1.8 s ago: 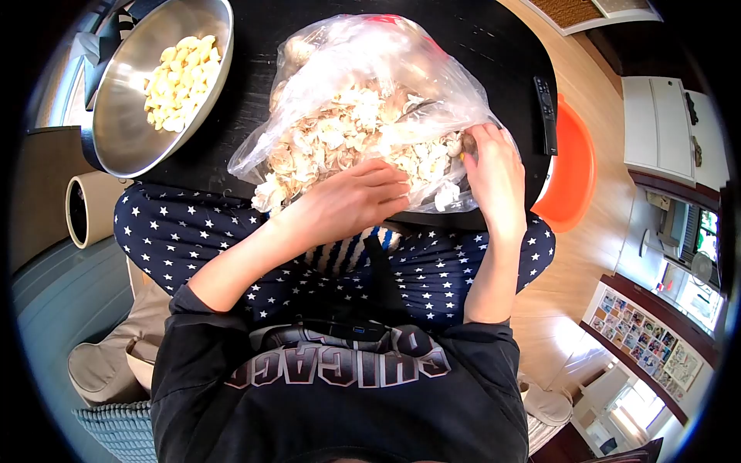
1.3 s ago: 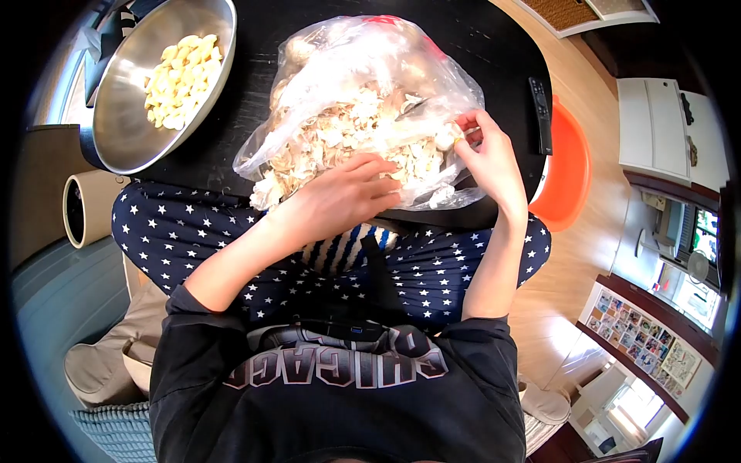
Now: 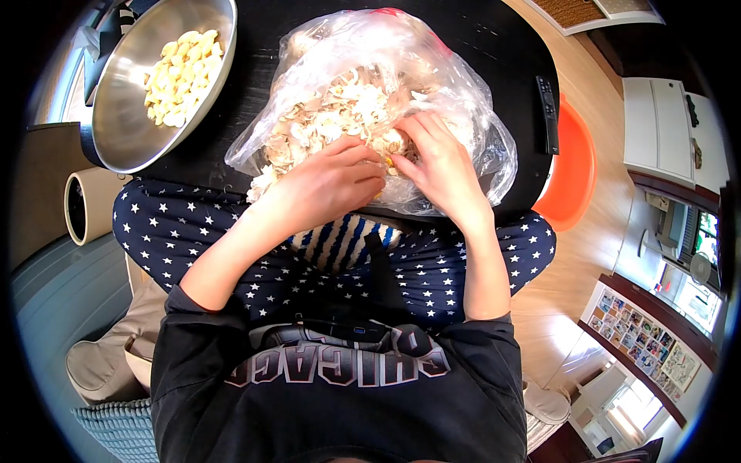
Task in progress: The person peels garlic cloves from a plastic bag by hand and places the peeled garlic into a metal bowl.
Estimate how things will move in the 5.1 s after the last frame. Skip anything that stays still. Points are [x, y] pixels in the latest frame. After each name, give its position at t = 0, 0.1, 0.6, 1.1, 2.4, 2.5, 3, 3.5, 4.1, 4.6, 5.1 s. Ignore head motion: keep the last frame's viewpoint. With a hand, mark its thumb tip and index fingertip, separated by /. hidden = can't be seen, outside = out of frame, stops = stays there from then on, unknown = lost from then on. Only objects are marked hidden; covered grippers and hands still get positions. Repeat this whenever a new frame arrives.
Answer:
clear plastic bag of garlic and skins: [373, 104] [372, 104] [368, 101] [371, 104] [372, 101] [372, 101] [371, 100] [373, 101] [395, 104] [381, 99] [373, 98]
left hand: [365, 196]/[377, 185] [366, 196]/[377, 183] [386, 158]/[392, 128] [398, 177]/[410, 148] [390, 159]/[402, 137] [390, 158]/[402, 137] [391, 158]/[402, 135] [462, 170]/[476, 152] [462, 147]/[452, 138] [449, 139]/[448, 116] [440, 134]/[440, 126]
right hand: [401, 158]/[401, 127] [403, 157]/[402, 127] [394, 167]/[393, 125] [462, 142]/[455, 132] [477, 140]/[476, 119] [481, 137]/[481, 114] [478, 142]/[482, 114] [480, 141]/[485, 119] [504, 134]/[492, 124] [497, 141]/[489, 120] [464, 145]/[459, 131]

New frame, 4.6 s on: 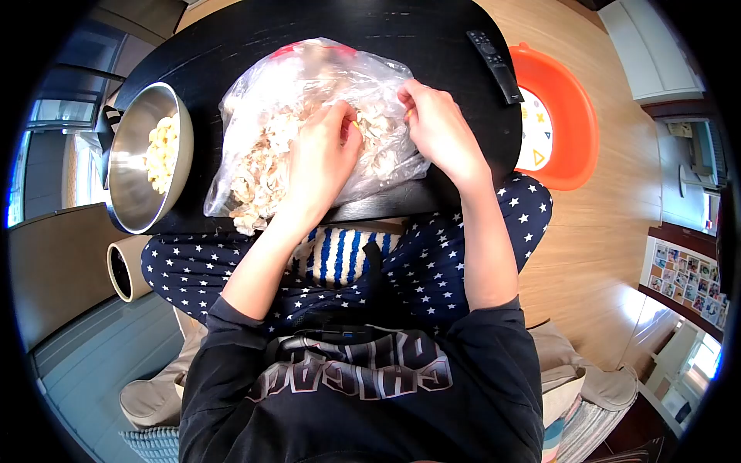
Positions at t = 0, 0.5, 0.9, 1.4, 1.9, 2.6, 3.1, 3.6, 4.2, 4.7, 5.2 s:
garlic clove: hidden [379, 124] [385, 105] [315, 132] [302, 136] [281, 141] [298, 140] [302, 131] [298, 140] [277, 136] [267, 134]
left hand: [360, 129]/[350, 110] [340, 129]/[339, 122] [373, 145]/[379, 127] [302, 136]/[328, 129] [293, 144]/[312, 155] [268, 125]/[292, 136] [291, 141]/[307, 146] [296, 143]/[310, 126] [299, 149]/[300, 136] [267, 138]/[272, 139] [256, 140]/[262, 143]
right hand: [416, 110]/[402, 94] [390, 129]/[380, 119] [387, 120]/[386, 95] [313, 148]/[309, 126] [296, 144]/[295, 132] [310, 121]/[311, 109] [301, 145]/[307, 141] [317, 124]/[326, 121] [295, 138]/[309, 135] [280, 132]/[291, 134] [267, 123]/[272, 133]

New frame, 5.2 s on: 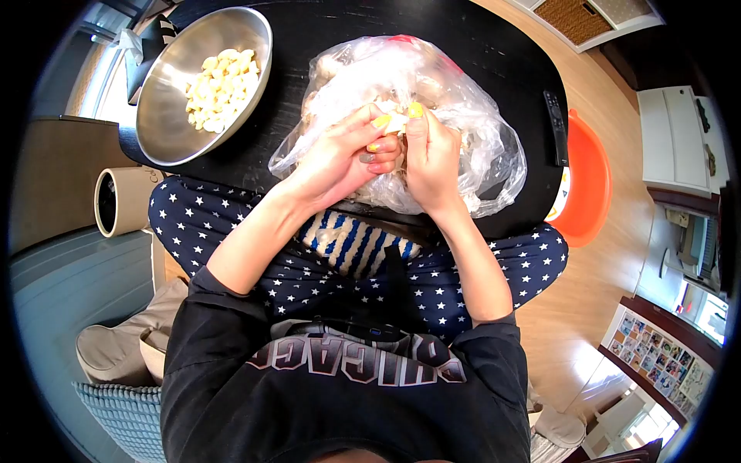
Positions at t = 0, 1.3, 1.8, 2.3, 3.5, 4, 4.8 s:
garlic clove: [397, 120] [363, 104] [357, 102] [360, 110] [367, 109] [359, 114] [359, 116]
left hand: [383, 120]/[389, 126] [343, 105]/[358, 103] [350, 110]/[354, 94] [354, 126]/[360, 102] [351, 113]/[364, 99] [347, 115]/[365, 110] [343, 115]/[362, 116]
right hand: [408, 111]/[396, 120] [391, 109]/[389, 96] [371, 120]/[371, 105] [374, 123]/[373, 109] [394, 111]/[394, 106] [381, 138]/[368, 115] [373, 133]/[362, 117]

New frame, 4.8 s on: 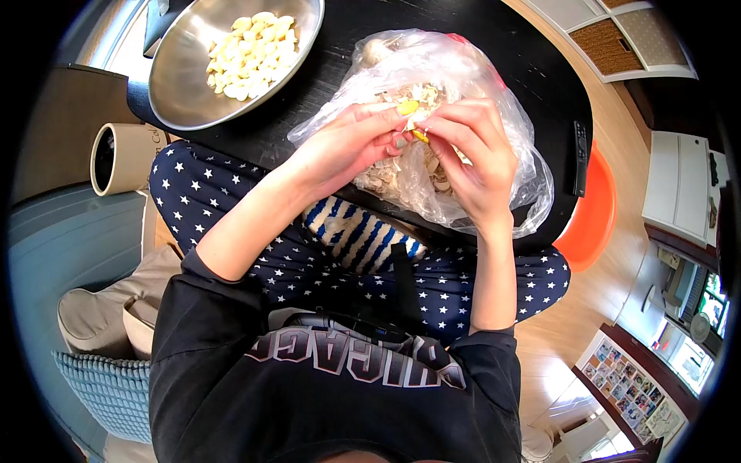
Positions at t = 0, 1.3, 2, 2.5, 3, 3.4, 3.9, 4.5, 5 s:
left hand: [399, 111]/[418, 117] [401, 120]/[419, 133] [399, 107]/[426, 117] [405, 115]/[427, 127] [398, 109]/[431, 111] [400, 113]/[433, 114] [393, 106]/[422, 114] stops
right hand: [428, 138]/[426, 120] [432, 149]/[423, 127] [459, 122]/[462, 108] [430, 139]/[433, 123] [463, 118]/[466, 107] [464, 120]/[459, 103] [424, 134]/[432, 115] [418, 140]/[419, 125] [455, 117]/[461, 107]

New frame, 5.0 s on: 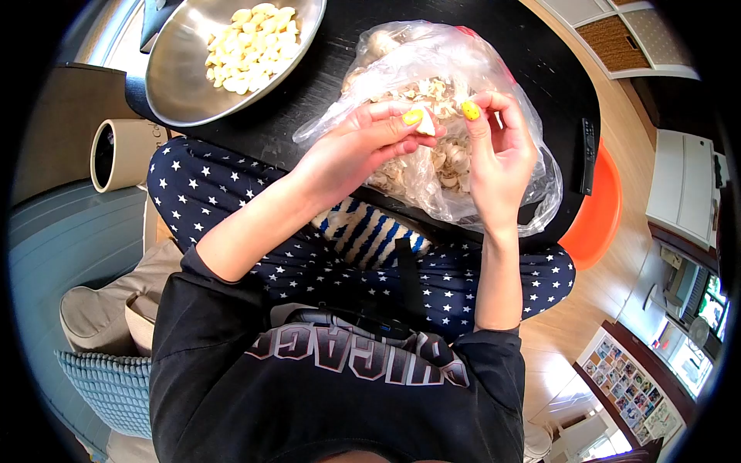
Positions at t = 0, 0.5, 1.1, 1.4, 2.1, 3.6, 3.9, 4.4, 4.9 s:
garlic clove: [425, 123] [438, 158] hidden hidden hidden hidden hidden hidden hidden
left hand: [411, 119]/[430, 114] [423, 134]/[452, 144] [221, 17]/outside [413, 194]/[451, 179] [420, 173]/[433, 157] [424, 159]/[440, 148] [428, 163]/[439, 154] [429, 152]/[443, 143] [424, 146]/[436, 133]
right hand: [465, 113]/[470, 103] [466, 110]/[468, 95] [480, 178]/[475, 170] [453, 186]/[455, 175] [462, 164]/[469, 153] [461, 173]/[466, 159] [460, 178]/[464, 157] [454, 173]/[467, 161] [462, 158]/[474, 144]

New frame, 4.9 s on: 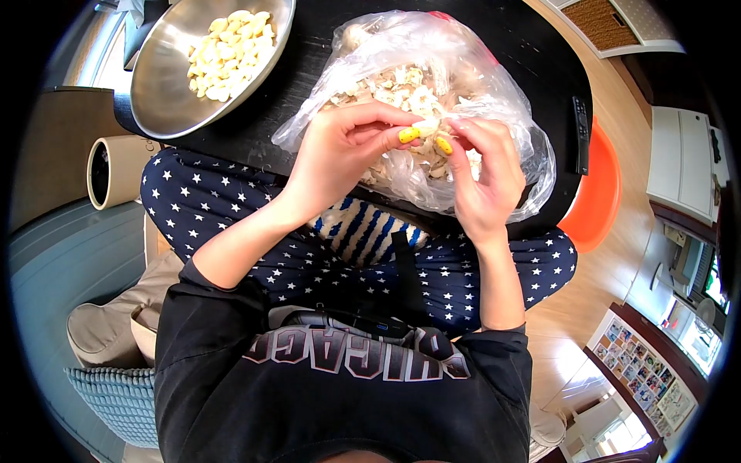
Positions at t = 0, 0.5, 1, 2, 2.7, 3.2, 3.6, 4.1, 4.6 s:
garlic clove: [425, 128] [432, 140] [415, 117] [400, 115] [411, 122] [415, 128] [407, 119] [402, 103] [398, 100]
left hand: [401, 134]/[413, 120] [409, 137]/[428, 129] [392, 110]/[413, 102] [379, 103]/[407, 96] [389, 124]/[401, 114] [395, 129]/[407, 121] [385, 125]/[405, 118] [385, 111]/[396, 99] [383, 114]/[389, 94]
right hand: [442, 143]/[451, 126] [435, 150]/[442, 141] [464, 129]/[473, 116] [406, 128]/[408, 110] [415, 135]/[427, 111] [418, 143]/[425, 126] [413, 151]/[425, 135] [426, 114]/[430, 97] [407, 110]/[416, 98]

